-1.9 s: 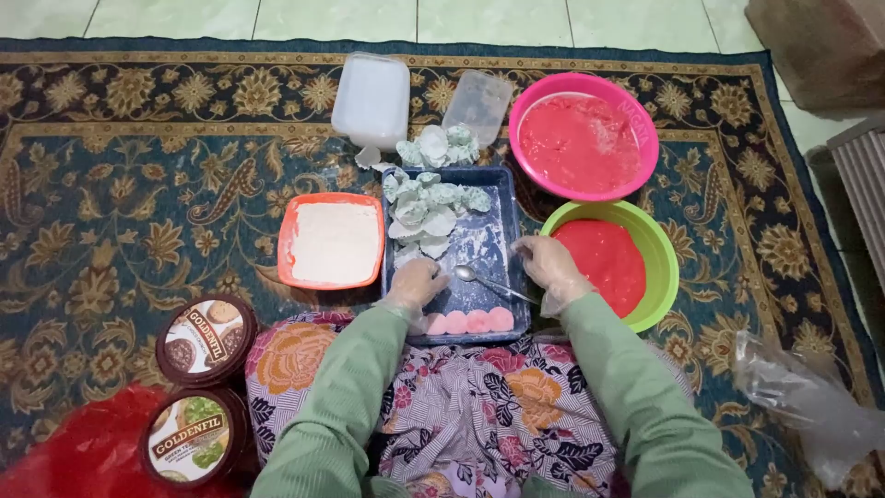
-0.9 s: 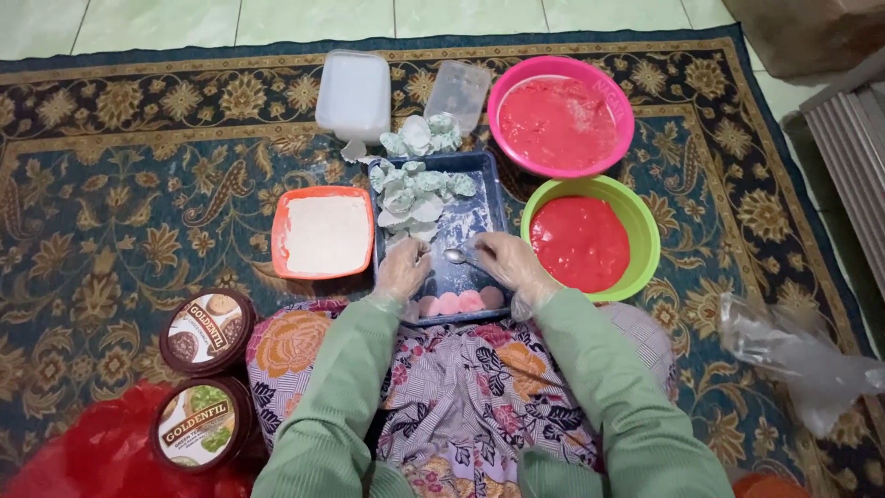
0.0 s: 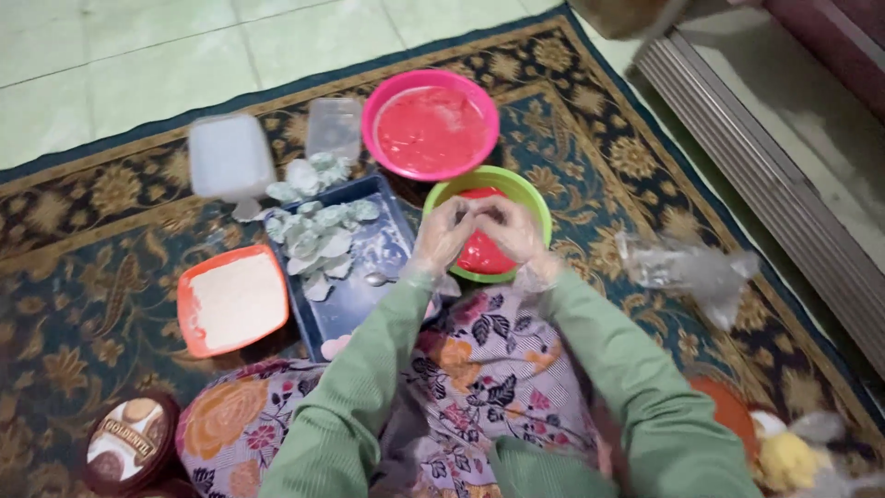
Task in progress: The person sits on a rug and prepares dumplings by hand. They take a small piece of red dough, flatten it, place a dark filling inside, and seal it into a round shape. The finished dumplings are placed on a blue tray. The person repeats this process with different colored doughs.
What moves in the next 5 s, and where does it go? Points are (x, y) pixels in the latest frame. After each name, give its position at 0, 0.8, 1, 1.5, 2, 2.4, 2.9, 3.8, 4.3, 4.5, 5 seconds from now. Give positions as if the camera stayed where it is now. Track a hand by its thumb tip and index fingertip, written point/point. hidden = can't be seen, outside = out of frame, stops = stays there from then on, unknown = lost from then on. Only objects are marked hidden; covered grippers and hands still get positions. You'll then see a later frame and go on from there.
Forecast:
orange round lid: (722, 412) (705, 431) (705, 431) (696, 399) (682, 387) (727, 365) (734, 336) (643, 239) stops
clear round plastic jar: hidden (661, 438) (657, 440) (652, 412) (654, 403) (687, 405) (667, 372) (606, 277) (602, 267) stops
crumpled clear plastic bag: (694, 273) (694, 273) (694, 273) (694, 273) (694, 273) (694, 273) (694, 273) (712, 281) stops
left hand: (472, 214)/(475, 209) (690, 412)/(684, 393) (661, 426)/(670, 407) (665, 405)/(679, 369) (660, 421)/(688, 364) (669, 411)/(690, 354) (651, 352)/(657, 330) (593, 260)/(598, 247) (576, 257)/(580, 241) stops
right hand: (477, 218)/(473, 206) (698, 399)/(728, 365) (708, 412)/(743, 389) (676, 395)/(734, 355) (662, 417)/(701, 343) (701, 392)/(746, 318) (732, 319)/(763, 293) (677, 243)/(681, 234) (595, 256)/(593, 257) (583, 273)/(588, 276) (585, 272)/(595, 275)

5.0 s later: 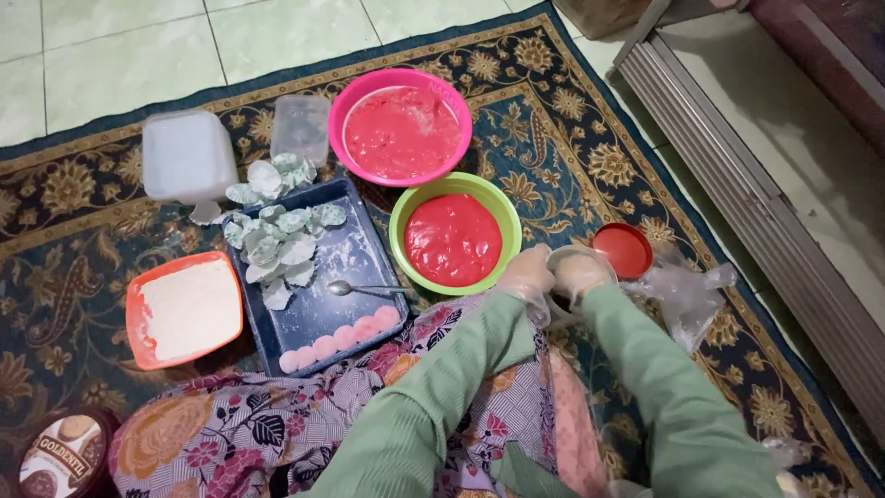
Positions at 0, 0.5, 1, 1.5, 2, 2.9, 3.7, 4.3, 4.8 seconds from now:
piping bag of dark filling: hidden (607, 245) (441, 221) (334, 246) (333, 241) (340, 239) (339, 206) (317, 207) (325, 204)
metal spoon: (364, 289) (364, 289) (364, 289) (364, 289) hidden hidden (355, 276) (310, 251) hidden
left hand: (547, 274)/(547, 252) (522, 247)/(522, 240) (476, 244)/(435, 191) (366, 259)/(358, 250) (364, 266)/(364, 269) (382, 279)/(374, 259) (319, 282)/(327, 283) (298, 276)/(291, 277) (329, 271)/(332, 266)
right hand: (556, 283)/(567, 286) (627, 231)/(619, 239) (481, 206)/(483, 217) (334, 238)/(344, 234) (338, 242)/(342, 231) (334, 250)/(346, 228) (367, 198)/(364, 212) (340, 199)/(347, 209) (357, 189)/(359, 191)

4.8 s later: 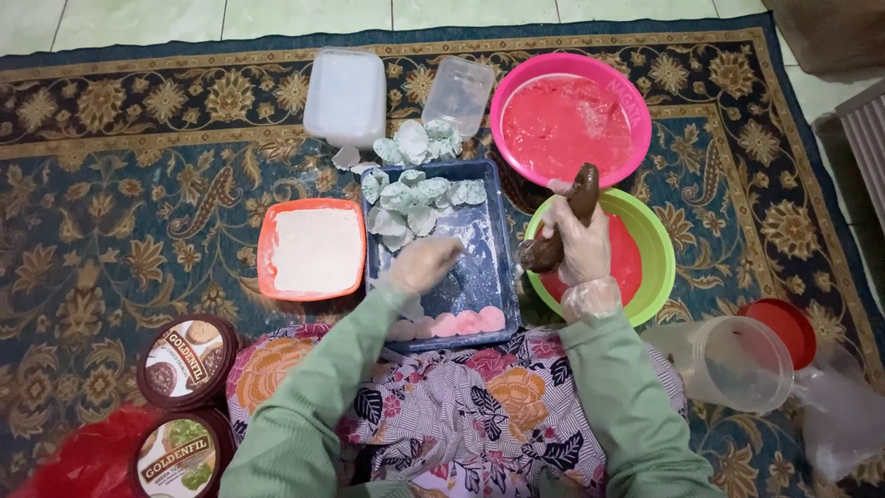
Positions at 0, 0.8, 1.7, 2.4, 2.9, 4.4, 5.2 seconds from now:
piping bag of dark filling: (564, 223) (605, 220) (587, 222) (537, 232) (480, 256) (482, 270) (480, 270)
bunch of green-white paper cups: (413, 203) (413, 203) (413, 203) (413, 203) (413, 203) (404, 198) (392, 201)
single white paper cup: (395, 274) (395, 274) (395, 274) (413, 263) (425, 280) hidden (426, 270)
left hand: (459, 258)/(463, 254) (501, 314)/(514, 298) (383, 302)/(383, 301) (394, 258)/(394, 261) (404, 269)/(405, 268) (462, 209)/(470, 197) (437, 215)/(438, 204)
right hand: (552, 197)/(552, 199) (596, 197)/(594, 183) (569, 204)/(569, 189) (521, 219)/(510, 219) (470, 259)/(478, 245) (488, 286)/(493, 270) (482, 292)/(489, 267)

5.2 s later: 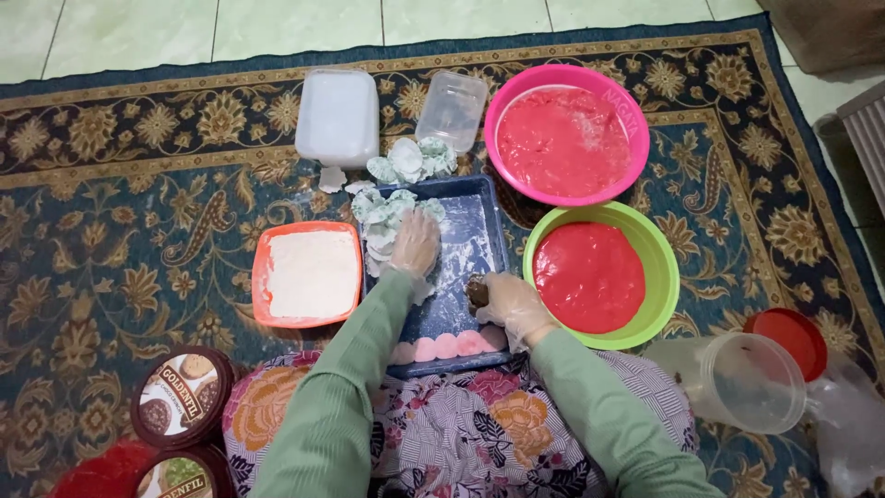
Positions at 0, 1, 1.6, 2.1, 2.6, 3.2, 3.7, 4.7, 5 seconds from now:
small piece of red dough: hidden hidden hidden hidden (564, 269) (477, 279) (438, 275) (394, 254) (414, 272)
left hand: (433, 237)/(434, 226) (455, 241)/(452, 245) (563, 332)/(555, 330) (562, 322)/(556, 323) (562, 334)/(552, 328) (498, 272)/(502, 264) (423, 255)/(440, 257) (403, 253)/(394, 245) (417, 252)/(418, 258)
right hand: (481, 318)/(488, 291) (576, 272)/(581, 244) (556, 278)/(538, 263) (555, 280)/(552, 277) (557, 280)/(561, 266) (478, 271)/(476, 256) (455, 274)/(479, 226) (536, 249)/(546, 240) (544, 289)/(541, 286)

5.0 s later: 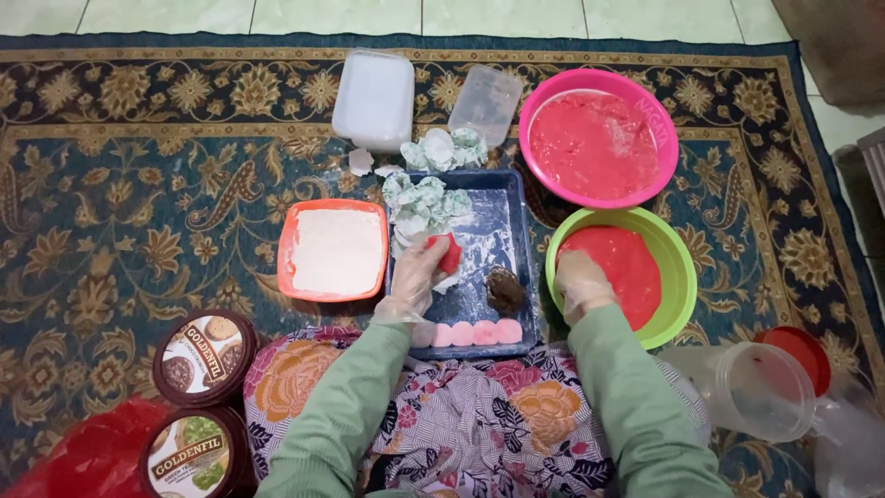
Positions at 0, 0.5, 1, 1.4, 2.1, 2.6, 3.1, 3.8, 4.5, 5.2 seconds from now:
piping bag of dark filling: (505, 289) (505, 289) (505, 289) (505, 289) (495, 280) (484, 281) (481, 279) (499, 293) stops
small piece of red dough: (444, 252) (473, 259) (474, 258) (472, 253) (459, 261) (470, 268) (469, 269) (476, 261) (481, 253) (488, 264)
left hand: (450, 233)/(449, 239) (487, 263)/(488, 247) (471, 245)/(475, 248) (484, 263)/(480, 249) (462, 267)/(460, 257) (469, 283)/(476, 262) (467, 284)/(475, 263) (477, 271)/(477, 247) (481, 276)/(481, 235) (482, 264)/(488, 261)
right hand: (565, 282)/(561, 279) (468, 266)/(473, 244) (488, 250)/(494, 244) (477, 257)/(486, 247) (491, 287)/(500, 277) (474, 289)/(485, 286) (474, 289)/(485, 286) (493, 265)/(492, 267) (483, 256)/(497, 234) (477, 264)/(483, 254)

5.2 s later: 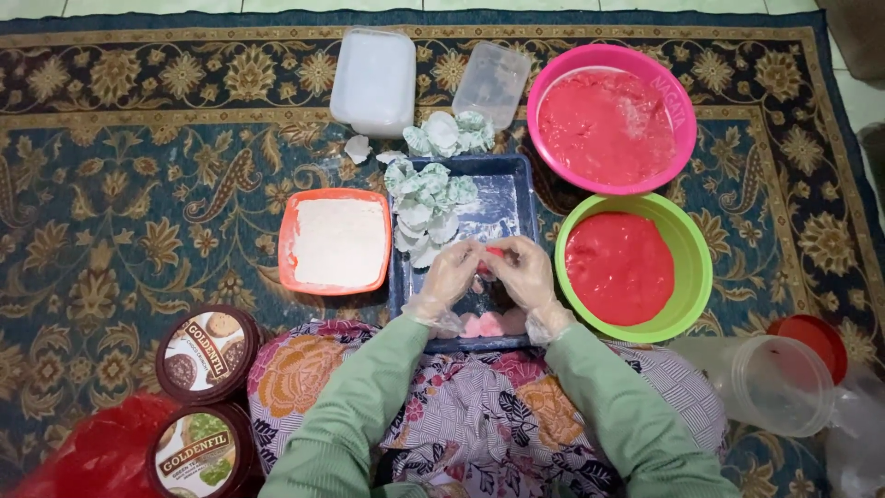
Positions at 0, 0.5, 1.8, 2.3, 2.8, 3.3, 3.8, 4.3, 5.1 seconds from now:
small piece of red dough: (491, 256) (500, 251) (480, 257) (482, 245) (487, 249) (485, 243) (493, 243) (489, 246) (383, 231)
left hand: (485, 255)/(491, 252) (487, 256)/(496, 246) (447, 221)/(470, 224) (486, 243)/(479, 231) (487, 253)/(476, 227) (485, 253)/(483, 225) (497, 260)/(482, 216) (505, 265)/(495, 231) (396, 237)/(390, 220)
right hand: (480, 255)/(486, 245) (489, 246)/(491, 241) (486, 254)/(486, 246) (486, 247)/(493, 229) (494, 240)/(496, 233) (487, 249)/(494, 236) (503, 240)/(506, 233) (493, 247)/(501, 235) (501, 239)/(500, 228)

